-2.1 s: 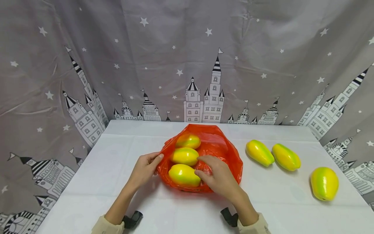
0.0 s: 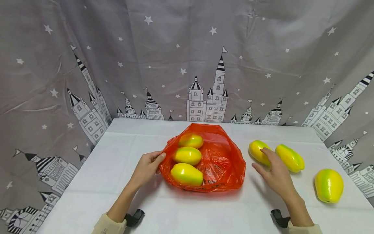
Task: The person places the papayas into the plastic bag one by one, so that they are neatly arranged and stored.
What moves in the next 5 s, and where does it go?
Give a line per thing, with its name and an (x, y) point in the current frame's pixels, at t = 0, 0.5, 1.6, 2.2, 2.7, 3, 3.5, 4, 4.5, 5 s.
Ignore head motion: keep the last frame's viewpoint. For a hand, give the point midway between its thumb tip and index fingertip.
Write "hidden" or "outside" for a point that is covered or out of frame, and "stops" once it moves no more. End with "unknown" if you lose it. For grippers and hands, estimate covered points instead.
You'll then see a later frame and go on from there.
yellow-green papaya: (262, 153) (263, 152) (261, 152) (260, 153) (261, 154) (261, 153) (261, 152) (255, 148) (243, 151) (231, 154)
right hand: (249, 157) (253, 153) (251, 149) (251, 151) (251, 151) (251, 152) (251, 150) (246, 146) (234, 150) (222, 154)

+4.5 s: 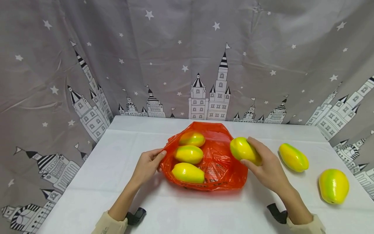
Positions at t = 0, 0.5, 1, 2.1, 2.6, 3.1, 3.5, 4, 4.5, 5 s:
yellow-green papaya: (245, 150) (234, 153) (219, 148) (215, 143) stops
right hand: (237, 150) (224, 154) (209, 148) (207, 141) (206, 141) (206, 142) (206, 143) (206, 147) (213, 159) (227, 169)

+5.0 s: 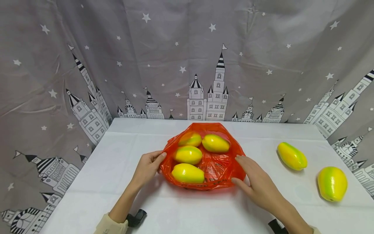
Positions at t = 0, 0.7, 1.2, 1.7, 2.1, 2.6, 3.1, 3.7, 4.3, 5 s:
yellow-green papaya: (332, 183) (332, 183) (332, 183) (332, 183) (332, 183) (329, 183) (326, 184) (324, 184) (323, 185) (322, 187)
right hand: (226, 169) (262, 181) (300, 170) (316, 172) (316, 175) (319, 177) (316, 179) (313, 177) stops

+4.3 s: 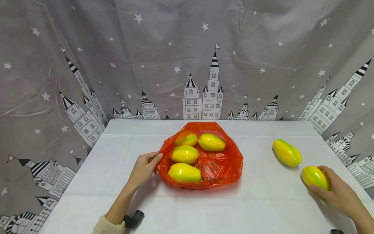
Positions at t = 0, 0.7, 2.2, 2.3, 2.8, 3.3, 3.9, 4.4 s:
yellow-green papaya: (317, 180) (316, 182) (268, 166) (263, 166) (238, 161) (216, 155) (211, 154) (210, 155)
right hand: (305, 174) (305, 175) (258, 165) (253, 165) (230, 161) (208, 155) (203, 153) (203, 154)

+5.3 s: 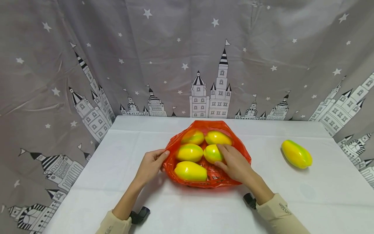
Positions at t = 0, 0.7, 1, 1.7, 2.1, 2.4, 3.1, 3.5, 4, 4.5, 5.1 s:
right hand: (209, 154) (213, 155) (219, 159) (236, 166) (250, 170) (260, 171) (290, 159) (287, 150) stops

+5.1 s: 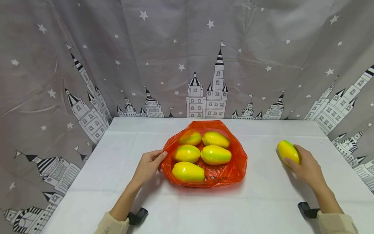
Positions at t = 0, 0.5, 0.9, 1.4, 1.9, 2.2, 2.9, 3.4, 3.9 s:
yellow-green papaya: (290, 154) (287, 153) (282, 155) (267, 164) (247, 173) (237, 172) (221, 166) (217, 168) (216, 171)
right hand: (282, 151) (281, 151) (274, 153) (255, 165) (238, 173) (229, 172) (214, 166) (212, 168) (210, 171)

